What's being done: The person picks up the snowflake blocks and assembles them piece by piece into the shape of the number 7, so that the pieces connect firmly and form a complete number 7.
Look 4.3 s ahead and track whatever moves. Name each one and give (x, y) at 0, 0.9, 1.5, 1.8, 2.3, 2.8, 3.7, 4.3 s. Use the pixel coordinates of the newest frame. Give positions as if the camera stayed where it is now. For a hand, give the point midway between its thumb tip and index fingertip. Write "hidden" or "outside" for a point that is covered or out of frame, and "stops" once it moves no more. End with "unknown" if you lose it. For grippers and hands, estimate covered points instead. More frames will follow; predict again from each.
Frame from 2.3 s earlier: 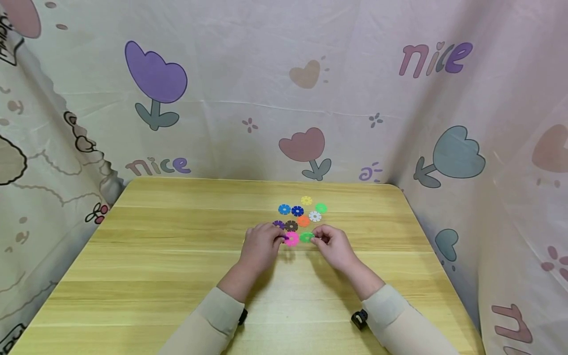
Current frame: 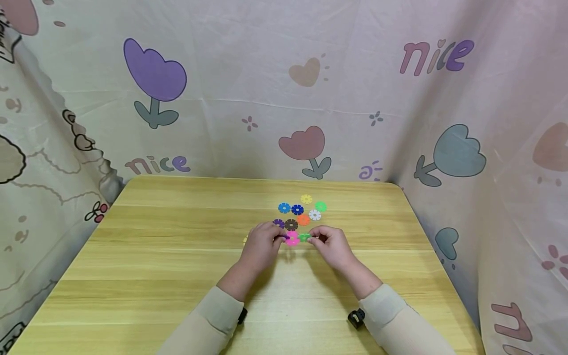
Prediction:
multicolored snowflake block chain: (289, 239) (289, 238) (287, 234) (281, 253) (285, 256) (286, 252) (289, 262) (289, 264)

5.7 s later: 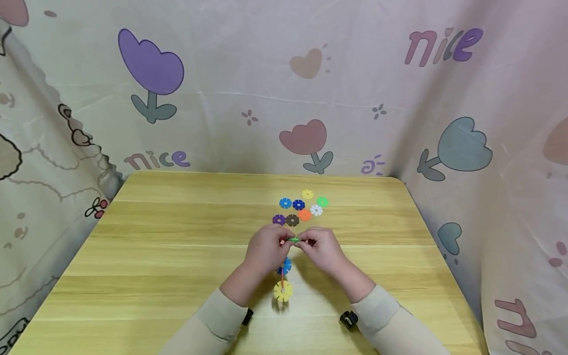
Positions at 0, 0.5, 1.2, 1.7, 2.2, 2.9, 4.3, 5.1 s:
orange snowflake block: (304, 215) (304, 215) (304, 215) (303, 213) (305, 213) (306, 222) (299, 235) (300, 235)
right hand: (290, 245) (295, 238) (301, 214) (300, 216) (301, 215) (302, 223) (296, 234) (296, 236)

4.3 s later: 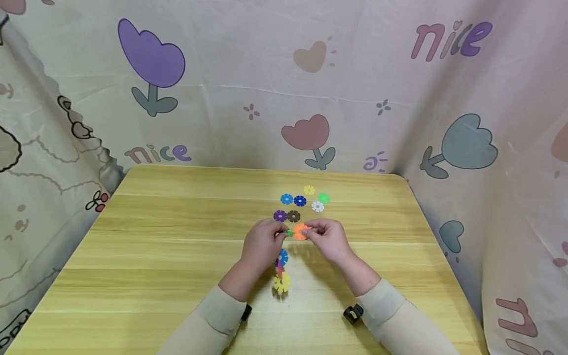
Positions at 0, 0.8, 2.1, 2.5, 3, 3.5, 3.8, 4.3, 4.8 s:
multicolored snowflake block chain: (282, 257) (281, 256) (278, 260) (273, 262) stops
orange snowflake block: (301, 232) (301, 232) (295, 234) (292, 233) stops
right hand: (298, 230) (297, 233) (292, 234) (294, 229) (294, 220) (291, 217) stops

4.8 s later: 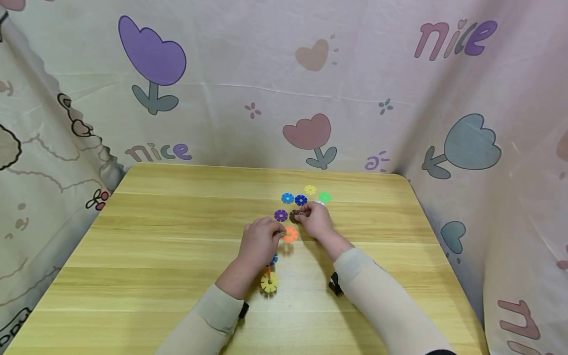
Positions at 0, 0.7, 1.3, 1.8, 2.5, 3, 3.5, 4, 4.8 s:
multicolored snowflake block chain: (272, 261) (273, 259) (272, 257) (272, 258) (272, 257) (273, 257) (273, 257) (262, 274) (249, 280)
brown snowflake block: (296, 216) (298, 217) (298, 219) (301, 222) (300, 227) (299, 227) (297, 227) (292, 230) (282, 235)
right hand: (292, 216) (295, 218) (298, 221) (300, 224) (300, 229) (299, 230) (296, 229) (290, 233) (284, 235)

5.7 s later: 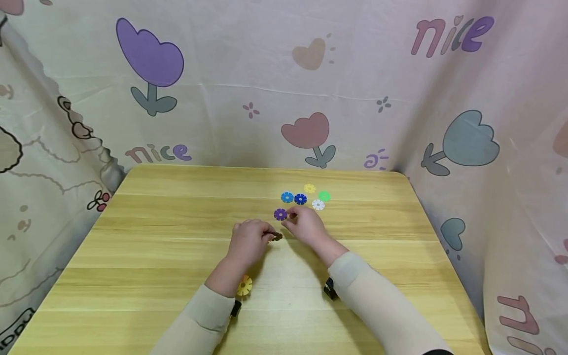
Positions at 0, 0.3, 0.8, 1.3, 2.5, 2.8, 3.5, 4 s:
purple snowflake block: (280, 214) (280, 214) (280, 213) (282, 213) (293, 225) (293, 227) (289, 228) (288, 229)
right hand: (279, 219) (278, 215) (274, 215) (276, 215) (290, 223) (290, 226) (287, 227) (286, 229)

